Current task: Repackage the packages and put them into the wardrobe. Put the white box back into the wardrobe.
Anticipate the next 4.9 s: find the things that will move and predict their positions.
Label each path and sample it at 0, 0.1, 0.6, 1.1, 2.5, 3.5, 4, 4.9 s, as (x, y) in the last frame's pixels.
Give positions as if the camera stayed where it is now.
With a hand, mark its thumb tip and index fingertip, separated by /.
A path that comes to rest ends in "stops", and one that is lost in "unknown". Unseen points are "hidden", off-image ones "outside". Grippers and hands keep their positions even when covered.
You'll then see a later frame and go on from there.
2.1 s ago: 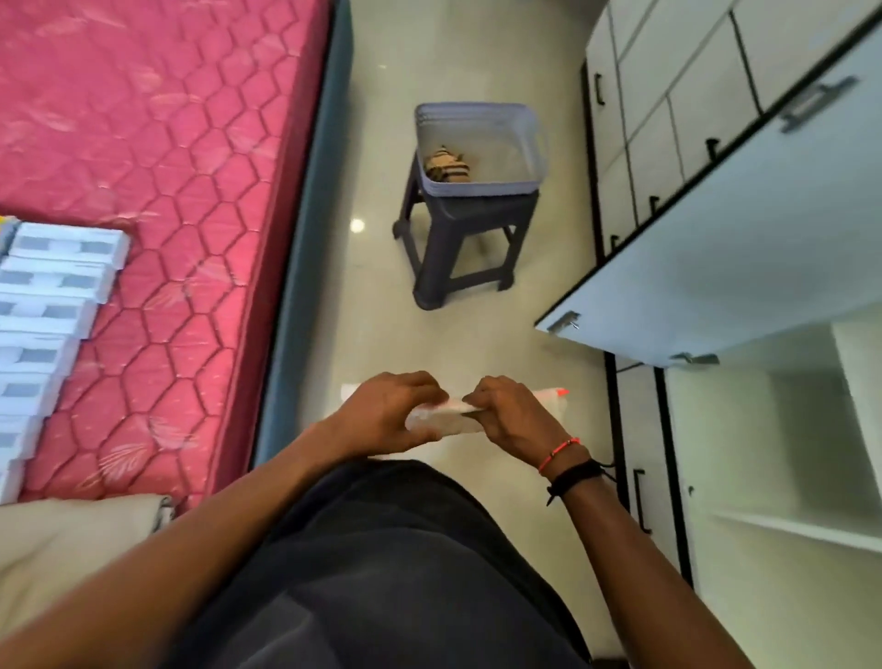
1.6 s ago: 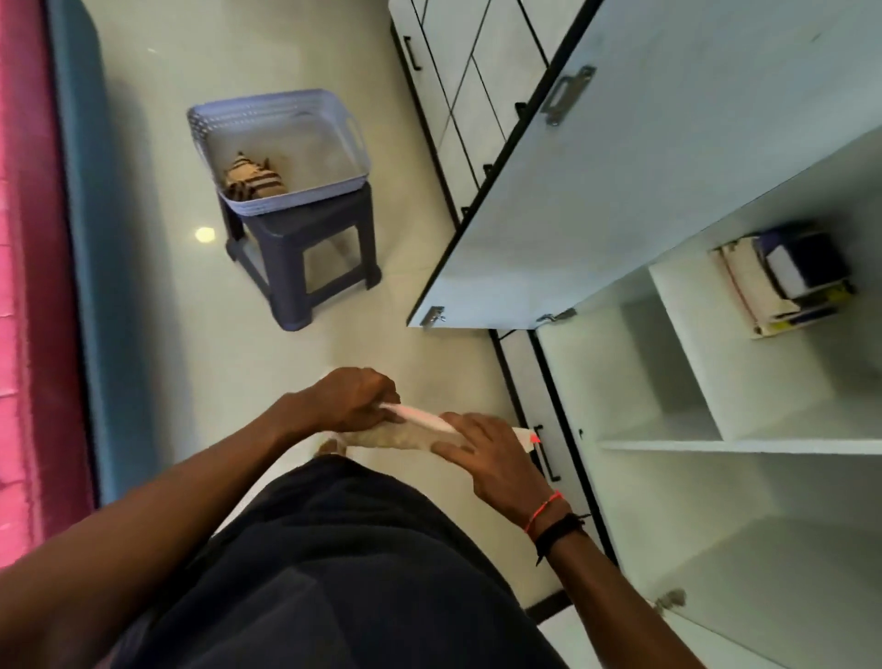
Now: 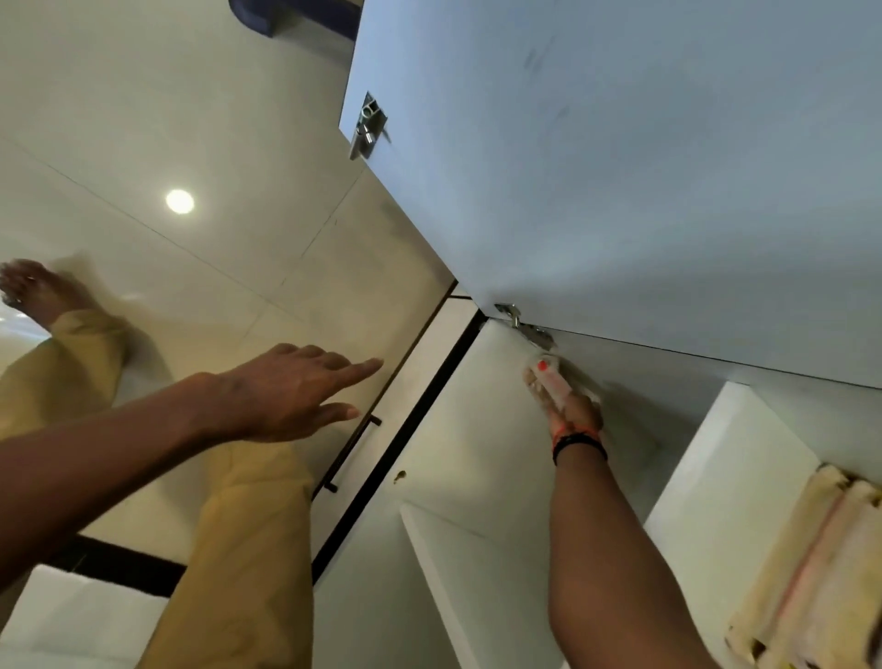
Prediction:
translucent zip pouch with red slider: (558, 389) (560, 397) (584, 410) stops
left hand: (352, 410)/(389, 348) (369, 419)/(391, 354) (183, 396)/(206, 292) outside unknown
right hand: (539, 378)/(551, 378) (539, 403)/(548, 395) (346, 357)/(408, 339) outside unknown

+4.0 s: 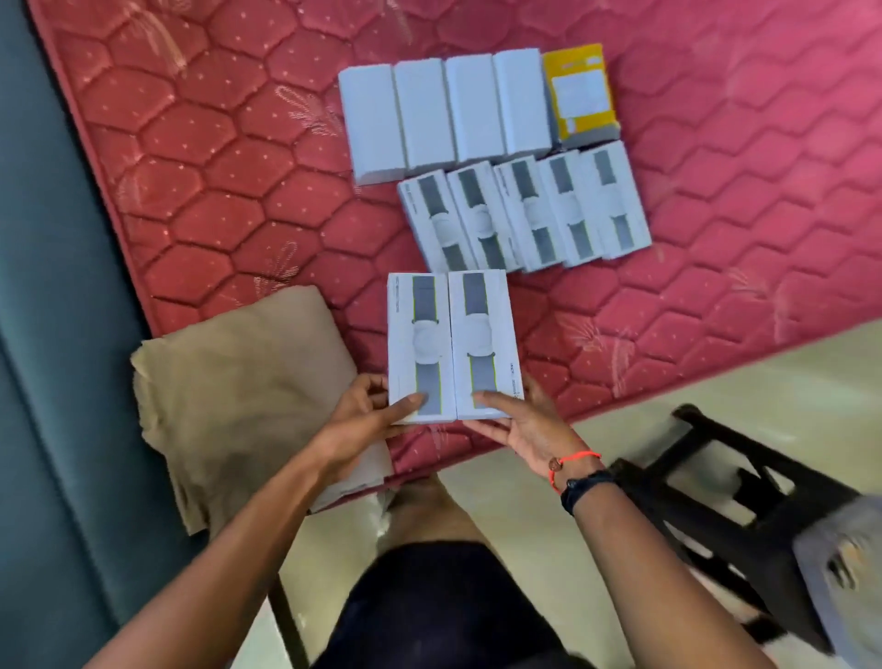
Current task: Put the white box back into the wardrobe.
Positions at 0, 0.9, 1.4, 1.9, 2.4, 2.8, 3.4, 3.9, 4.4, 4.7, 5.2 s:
white watch box: (422, 345) outside outside outside hidden hidden hidden hidden outside hidden hidden
white watch box: (484, 342) outside outside outside hidden hidden hidden hidden hidden hidden hidden
left hand: (422, 401)/(400, 389) outside outside outside unknown
right hand: (472, 400)/(475, 376) outside outside outside unknown

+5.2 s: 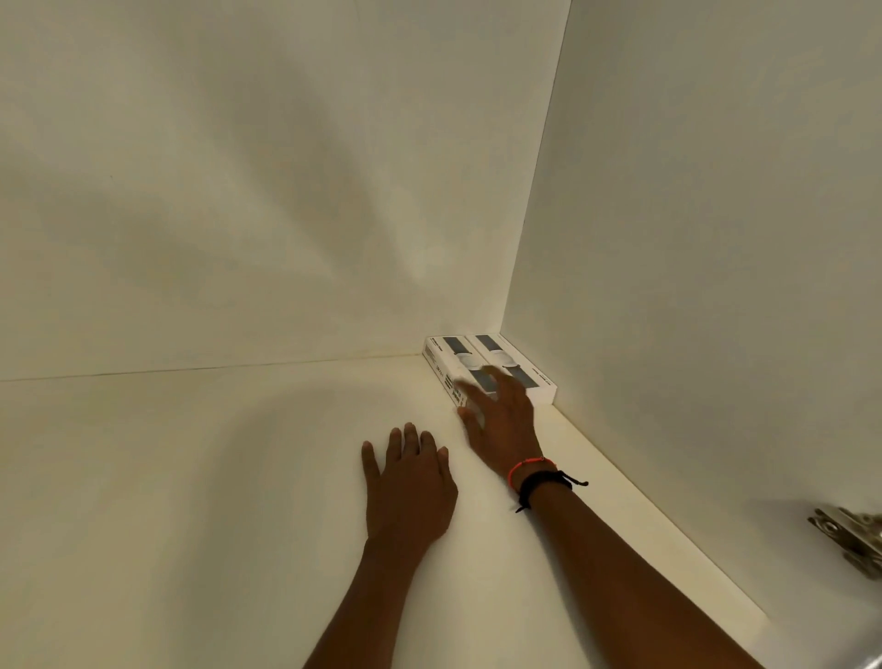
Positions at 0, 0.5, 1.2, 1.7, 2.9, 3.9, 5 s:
left hand: (439, 444)/(425, 423) (425, 462)/(409, 423) outside/(418, 621) outside unknown
right hand: (459, 403)/(461, 383) (467, 459)/(481, 423) outside/(538, 610) outside unknown

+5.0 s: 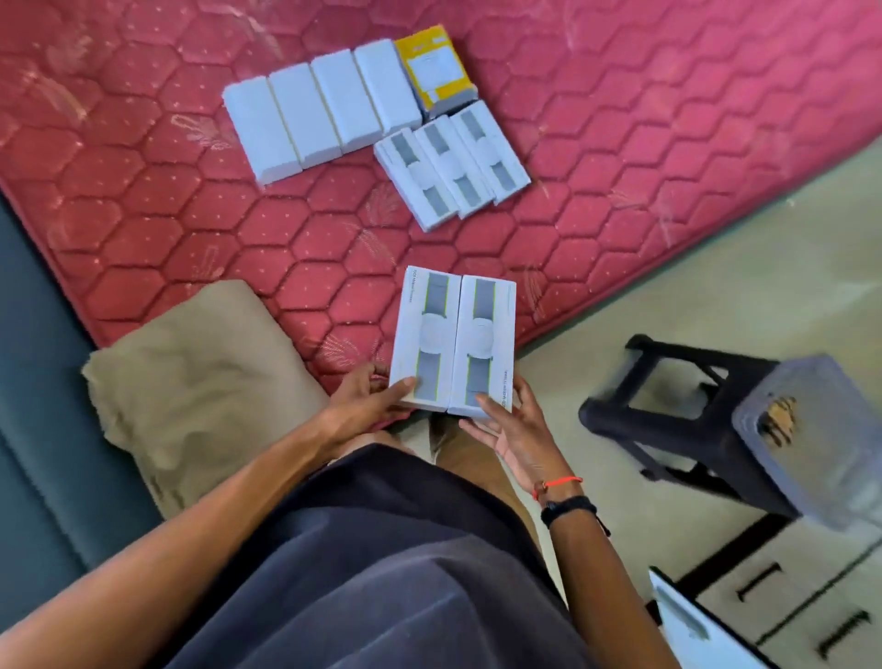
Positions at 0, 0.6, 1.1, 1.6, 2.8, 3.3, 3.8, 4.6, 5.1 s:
white watch box: (426, 338) (614, 509) outside outside hidden hidden hidden hidden hidden
white watch box: (484, 345) (660, 576) outside outside hidden hidden hidden hidden hidden
left hand: (416, 382)/(404, 382) (538, 499)/(527, 487) outside outside unknown
right hand: (474, 400)/(486, 372) (581, 571)/(602, 546) outside outside unknown

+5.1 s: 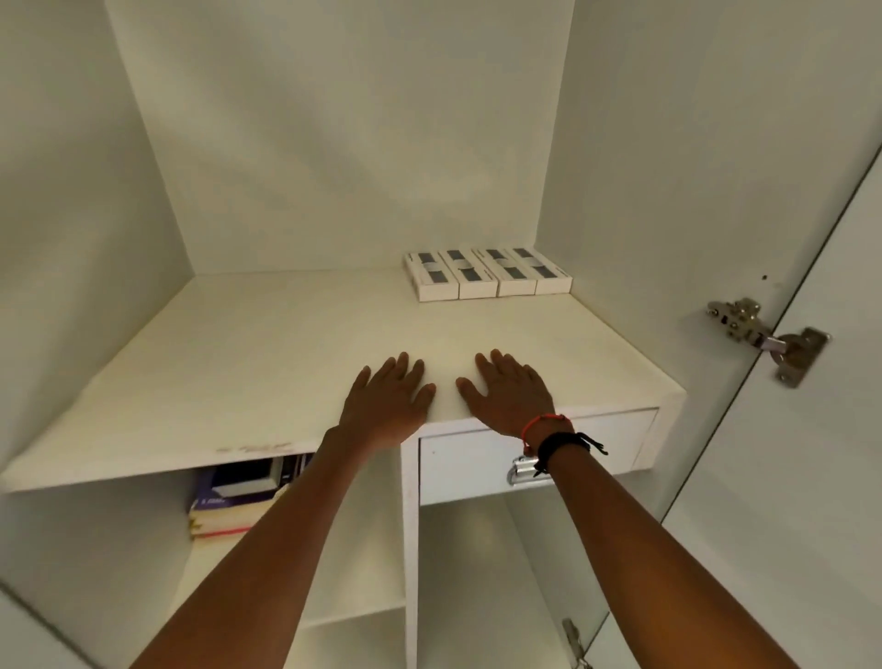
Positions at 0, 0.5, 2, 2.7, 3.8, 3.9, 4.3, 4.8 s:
left hand: (428, 383)/(418, 355) (383, 637)/(356, 532) unknown
right hand: (462, 380)/(480, 350) (384, 576)/(440, 497) unknown

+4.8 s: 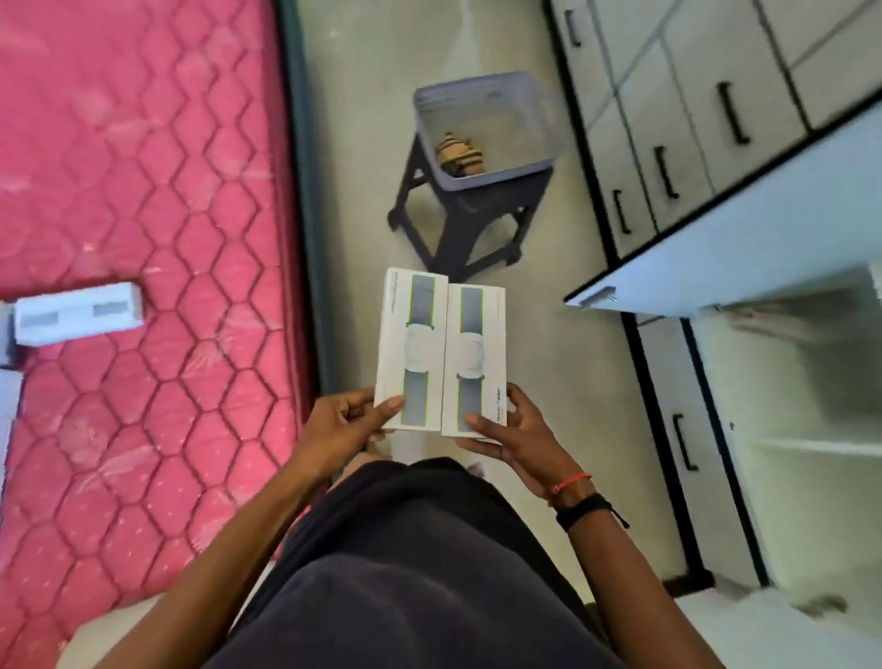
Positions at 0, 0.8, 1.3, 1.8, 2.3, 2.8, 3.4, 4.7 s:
white watch box: (412, 350) outside outside outside outside outside outside outside
white watch box: (474, 360) outside outside outside outside outside outside outside
left hand: (400, 400)/(403, 396) outside outside outside outside outside outside outside
right hand: (466, 421)/(476, 387) outside outside outside outside outside outside outside

